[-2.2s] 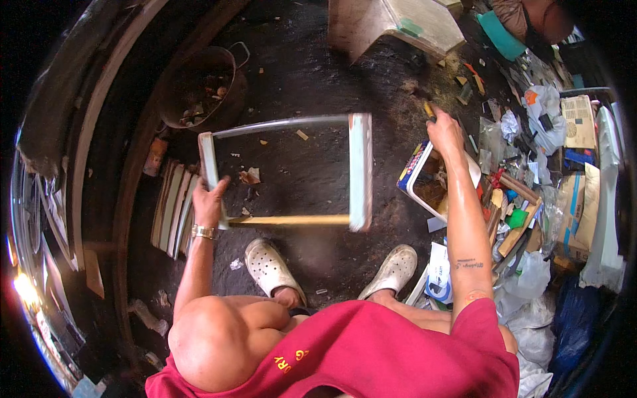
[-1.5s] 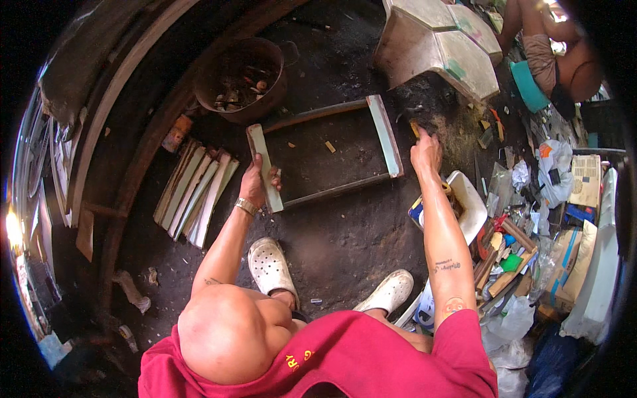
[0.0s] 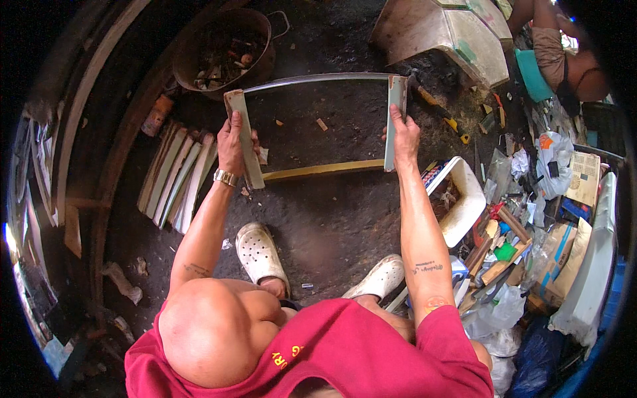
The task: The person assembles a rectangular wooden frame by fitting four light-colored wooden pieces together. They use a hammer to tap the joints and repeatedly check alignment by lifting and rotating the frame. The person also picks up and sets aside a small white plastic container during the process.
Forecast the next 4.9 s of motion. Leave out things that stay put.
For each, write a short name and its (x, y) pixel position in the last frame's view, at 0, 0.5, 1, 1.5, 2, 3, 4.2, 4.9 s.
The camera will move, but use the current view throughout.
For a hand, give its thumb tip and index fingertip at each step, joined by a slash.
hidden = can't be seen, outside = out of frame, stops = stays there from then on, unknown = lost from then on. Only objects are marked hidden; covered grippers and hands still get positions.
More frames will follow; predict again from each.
rectangular wooden frame: (317, 126) (323, 132) (329, 148) (335, 152) (330, 144) (330, 141) (328, 131) (334, 133)
left hand: (236, 111)/(247, 123) (241, 119)/(251, 130) (254, 120)/(261, 131) (263, 121)/(269, 128) (264, 119)/(265, 120) (267, 133)/(266, 128) (269, 108)/(266, 107) (255, 129)/(250, 127)
right hand: (394, 105)/(389, 118) (405, 118)/(396, 132) (399, 126)/(401, 126) (400, 135)/(409, 119) (394, 131)/(404, 116) (384, 154)/(408, 120) (434, 211)/(433, 206) (426, 216)/(427, 209)

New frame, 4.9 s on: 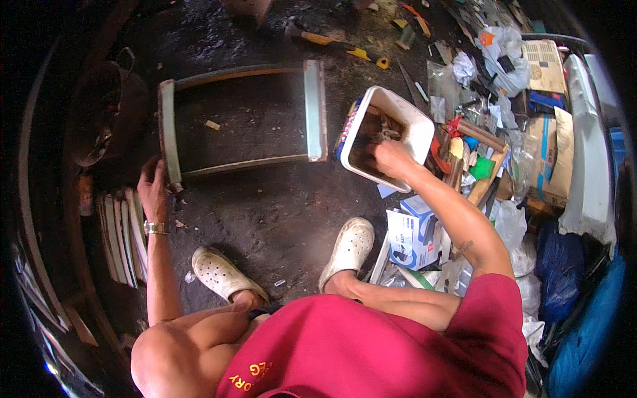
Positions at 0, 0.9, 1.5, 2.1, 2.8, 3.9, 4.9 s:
rectangular wooden frame: (243, 121) (234, 133) (234, 133) (234, 133) (233, 144) (232, 139) (246, 138)
claw hammer with yellow and black handle: (333, 44) (325, 40) (326, 42) (243, 108) (215, 128) (194, 117) (189, 116)
left hand: (160, 161)/(159, 160) (177, 150)/(175, 147) (154, 173)/(154, 167) (173, 130)/(168, 125) (174, 129)/(171, 122) (170, 134)/(157, 129) (177, 133)/(186, 138)
right hand: (376, 162)/(375, 154) (328, 53)/(331, 35) (333, 54)/(335, 37) (253, 134)/(255, 117) (217, 145)/(211, 122) (203, 140)/(175, 112) (198, 140)/(169, 120)

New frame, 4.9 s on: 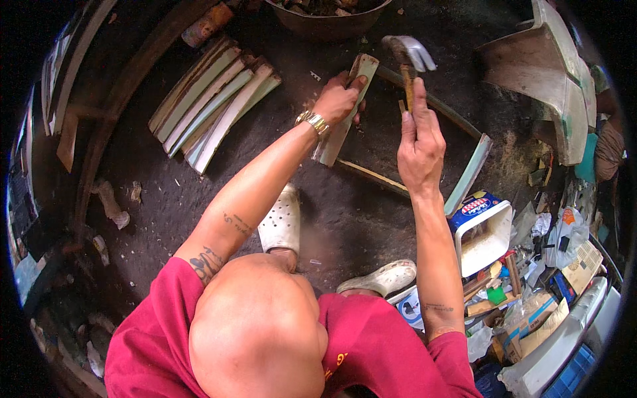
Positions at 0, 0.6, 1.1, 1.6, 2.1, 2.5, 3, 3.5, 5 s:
claw hammer with yellow and black handle: (409, 88) (400, 90) (394, 95) (402, 91) (417, 106) (450, 153) (370, 216) (375, 215) (369, 210)
left hand: (367, 77)/(361, 85) (367, 78)/(361, 83) (365, 76)/(360, 85) (367, 78)/(361, 84) (363, 76)/(360, 80) (356, 72)/(356, 81) (342, 71)/(341, 82) (297, 76)/(294, 73) (330, 132)/(327, 123)
right hand: (404, 116)/(414, 81) (400, 119)/(408, 86) (398, 118)/(405, 84) (395, 121)/(402, 88) (416, 131)/(434, 99) (447, 171)/(464, 153) (390, 234)/(386, 220) (463, 233)/(463, 229) (375, 210)/(378, 196)

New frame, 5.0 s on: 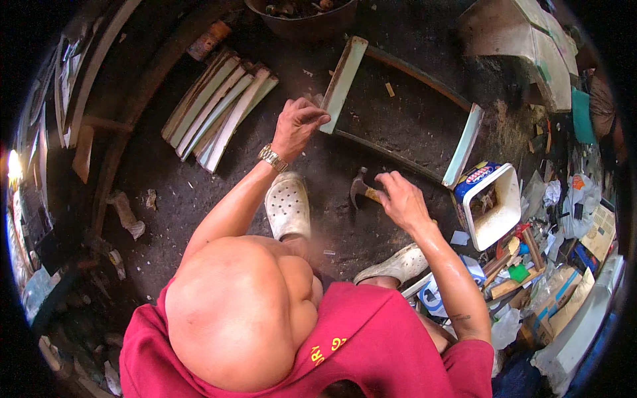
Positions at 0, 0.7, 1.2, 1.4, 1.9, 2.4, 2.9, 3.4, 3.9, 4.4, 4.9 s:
claw hammer with yellow and black handle: (376, 196) (380, 169) (357, 139) (359, 139) (358, 142) (363, 140) (370, 136) (365, 139) (359, 141) (361, 138) (356, 140)
left hand: (327, 120)/(324, 114) (327, 126)/(327, 119) (328, 131)/(327, 122) (331, 130)/(328, 121) (332, 130)/(329, 121) (332, 131)/(330, 122) (330, 102)/(323, 98) (336, 104)/(329, 105) (335, 107)/(326, 110) stops
right hand: (380, 191)/(382, 176) (377, 180)/(381, 166) (359, 159)/(351, 129) (362, 160)/(352, 129) (363, 161)/(350, 132) (362, 158)/(350, 131) (370, 156)/(362, 127) (363, 158)/(355, 134) (363, 157)/(354, 134) (361, 157)/(352, 133) (359, 157)/(350, 132)

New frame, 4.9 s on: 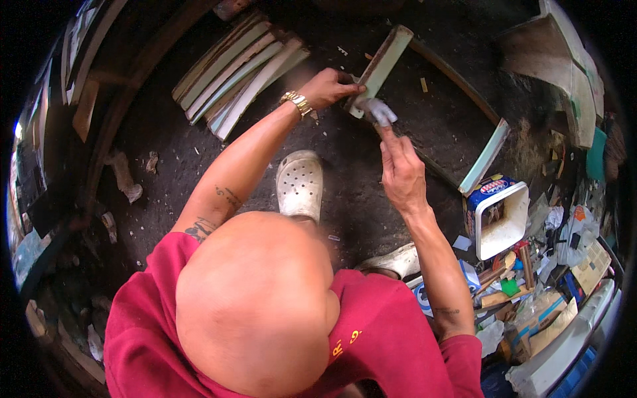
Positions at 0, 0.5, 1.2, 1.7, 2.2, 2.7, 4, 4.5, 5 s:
claw hammer with yellow and black handle: (384, 129) (392, 195) (389, 200) (390, 197) (390, 197) (390, 197) (390, 197) (393, 198) (395, 200)
left hand: (365, 90)/(350, 94) (351, 91)/(330, 94) (349, 90)/(334, 98) (342, 82)/(327, 96) (340, 88)/(327, 98) (340, 86)/(333, 92) (347, 100)/(343, 96) (342, 87)/(338, 87) (369, 46)/(365, 48)
right hand: (385, 147)/(382, 120) (394, 203)/(382, 176) (385, 206)/(372, 189) (443, 206)/(437, 190) (484, 225)/(483, 225) (480, 225)/(480, 226) (393, 164)/(394, 150) (381, 198)/(385, 185) (481, 137)/(487, 139)

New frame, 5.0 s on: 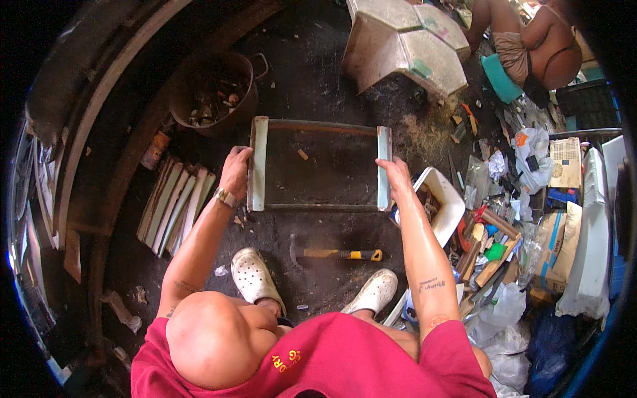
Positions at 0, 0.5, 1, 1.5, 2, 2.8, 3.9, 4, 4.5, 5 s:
rectangular wooden frame: (320, 165) (346, 118) (364, 109) (357, 126) (329, 145) (305, 130) (309, 114) (312, 107) (314, 126) (323, 169)
whitish wooden slat: (192, 207) (192, 207) (192, 207) (192, 207) (192, 207) hidden (195, 208) (195, 208) (177, 215) (236, 85)
left hand: (251, 149)/(251, 151) (238, 68)/(236, 71) (250, 44)/(246, 42) (263, 60)/(257, 59) (260, 90)/(255, 90) (324, 117)/(341, 107) (203, 213)/(194, 200) (202, 215)/(193, 201) (187, 216)/(176, 205) (250, 123)/(247, 86)
right hand: (378, 159)/(388, 156) (446, 125)/(435, 132) (453, 139)/(441, 142) (443, 145)/(434, 150) (400, 174)/(399, 167) (401, 142)/(416, 90) (399, 114)/(402, 66) (393, 111)/(398, 63) (392, 66)/(382, 56) (361, 98)/(356, 107)

